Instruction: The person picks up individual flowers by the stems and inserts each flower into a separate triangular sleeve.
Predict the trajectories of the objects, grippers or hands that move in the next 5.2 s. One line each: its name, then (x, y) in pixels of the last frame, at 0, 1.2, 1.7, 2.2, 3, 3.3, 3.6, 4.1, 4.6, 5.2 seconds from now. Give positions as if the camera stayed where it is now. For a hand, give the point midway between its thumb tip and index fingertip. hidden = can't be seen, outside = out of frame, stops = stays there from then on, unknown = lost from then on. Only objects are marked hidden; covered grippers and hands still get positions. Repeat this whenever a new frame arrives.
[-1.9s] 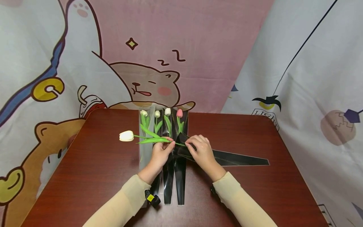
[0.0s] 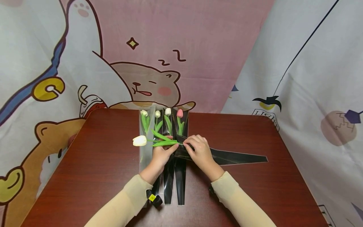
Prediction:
white tulip with green leaves: (166, 143) (175, 140) (177, 140) (180, 143) (184, 144) (185, 145) (188, 146) (187, 146) (190, 146) (191, 146)
left hand: (176, 141) (165, 139) (167, 139) (170, 141) (171, 141) (173, 142) (175, 143) (175, 142) (176, 142) (162, 141)

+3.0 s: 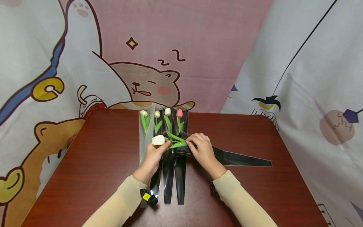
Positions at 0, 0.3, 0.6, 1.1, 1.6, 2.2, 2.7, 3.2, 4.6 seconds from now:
white tulip with green leaves: (183, 144) (184, 144) (188, 146) (187, 145) (190, 146) (191, 145) (194, 146) (197, 146) (202, 149)
left hand: (171, 141) (172, 142) (175, 143) (174, 142) (176, 142) (162, 141) (166, 141) (169, 142) (173, 143)

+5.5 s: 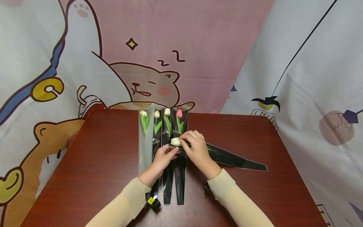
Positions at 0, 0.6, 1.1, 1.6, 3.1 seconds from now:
white tulip with green leaves: (199, 148) (192, 142) (189, 127) (200, 114) (197, 134)
black triangular flower sleeve: (213, 153) (201, 149) (194, 137) (197, 133) (194, 154)
left hand: (180, 148) (171, 140) (181, 134) (191, 136) (191, 149)
right hand: (181, 139) (204, 141) (203, 136) (206, 132) (203, 145)

